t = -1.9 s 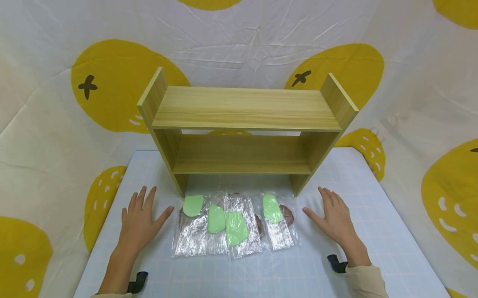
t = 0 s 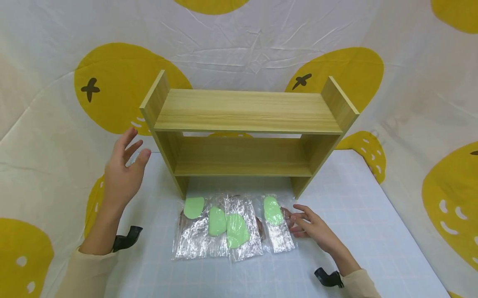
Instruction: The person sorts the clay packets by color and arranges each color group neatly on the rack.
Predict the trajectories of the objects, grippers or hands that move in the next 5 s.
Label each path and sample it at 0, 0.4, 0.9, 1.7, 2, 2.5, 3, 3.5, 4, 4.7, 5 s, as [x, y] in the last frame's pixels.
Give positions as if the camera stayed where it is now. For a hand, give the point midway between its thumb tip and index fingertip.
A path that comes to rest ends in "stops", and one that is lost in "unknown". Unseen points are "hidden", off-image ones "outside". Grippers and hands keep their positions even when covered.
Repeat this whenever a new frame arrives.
narrow clear packet of green clay: [277, 223] [275, 223] [274, 223] [273, 222] [274, 222] [273, 222] [271, 221] [264, 219] [235, 201] [197, 186] [191, 185]
left hand: [138, 138] [145, 119] [154, 114] stops
right hand: [294, 214] [289, 217] [284, 221] [281, 221] [282, 223] [282, 223] [279, 221] [271, 218] [244, 200] [207, 187] [200, 187]

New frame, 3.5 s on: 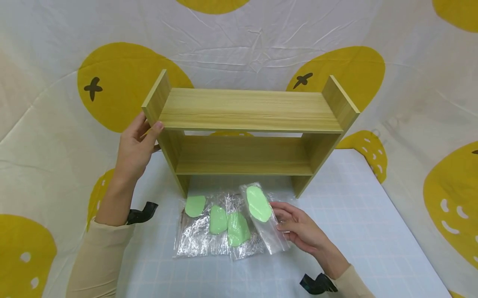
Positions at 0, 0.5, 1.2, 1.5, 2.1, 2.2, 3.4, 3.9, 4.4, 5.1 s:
narrow clear packet of green clay: [264, 218] [236, 199] [198, 184] [192, 184] [190, 182] [190, 181] [190, 161] stops
right hand: [272, 217] [245, 198] [208, 185] [202, 185] [192, 195] [189, 198] [187, 189] [186, 186] [199, 194] [235, 199]

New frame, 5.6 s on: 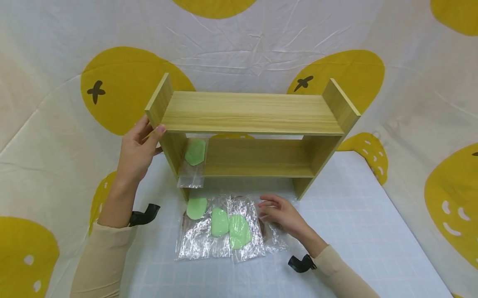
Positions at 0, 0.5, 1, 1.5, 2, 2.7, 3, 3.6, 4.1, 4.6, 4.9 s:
wide clear packet of green clay: [245, 228] [245, 228] [245, 228] [244, 230] [248, 233] [252, 229] [252, 225] [252, 219] [246, 204] [236, 190] [235, 185]
right hand: [260, 205] [264, 211] [257, 214] [254, 218] [252, 221] [259, 210] [260, 206] [256, 203] [251, 191] [243, 186] [245, 185]

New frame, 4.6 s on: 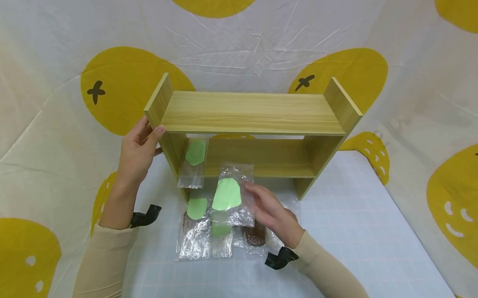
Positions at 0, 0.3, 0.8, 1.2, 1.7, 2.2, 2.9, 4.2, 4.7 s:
wide clear packet of green clay: [234, 195] [232, 190] [227, 187] [224, 186] [227, 182] [228, 177] [228, 173] [224, 161] [223, 160]
right hand: [244, 186] [245, 185] [238, 184] [239, 183] [231, 198] [233, 195] [230, 204] [231, 191] [231, 189]

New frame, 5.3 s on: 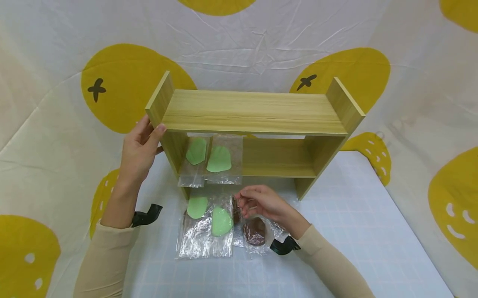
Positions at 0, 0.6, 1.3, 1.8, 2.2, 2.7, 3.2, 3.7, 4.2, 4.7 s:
clear packet of triangular green clay: [222, 225] [222, 225] [222, 225] [222, 225] [221, 224] [224, 222] [227, 219] [229, 220] [246, 217] [262, 218]
right hand: [237, 198] [243, 215] [239, 222] [236, 221] [232, 225] [232, 225] [236, 222] [238, 224] [254, 218] [271, 218]

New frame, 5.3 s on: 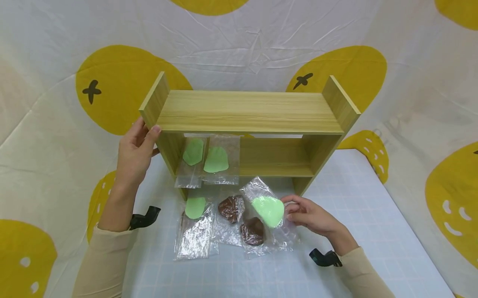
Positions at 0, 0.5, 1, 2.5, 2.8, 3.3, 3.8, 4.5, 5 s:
clear packet of triangular green clay: [271, 213] [266, 195] [260, 185] [252, 173] [252, 174] [252, 165] [252, 161] stops
right hand: [284, 213] [278, 198] [271, 191] [255, 203] [252, 206] [254, 195] [254, 189] [249, 195] [232, 213]

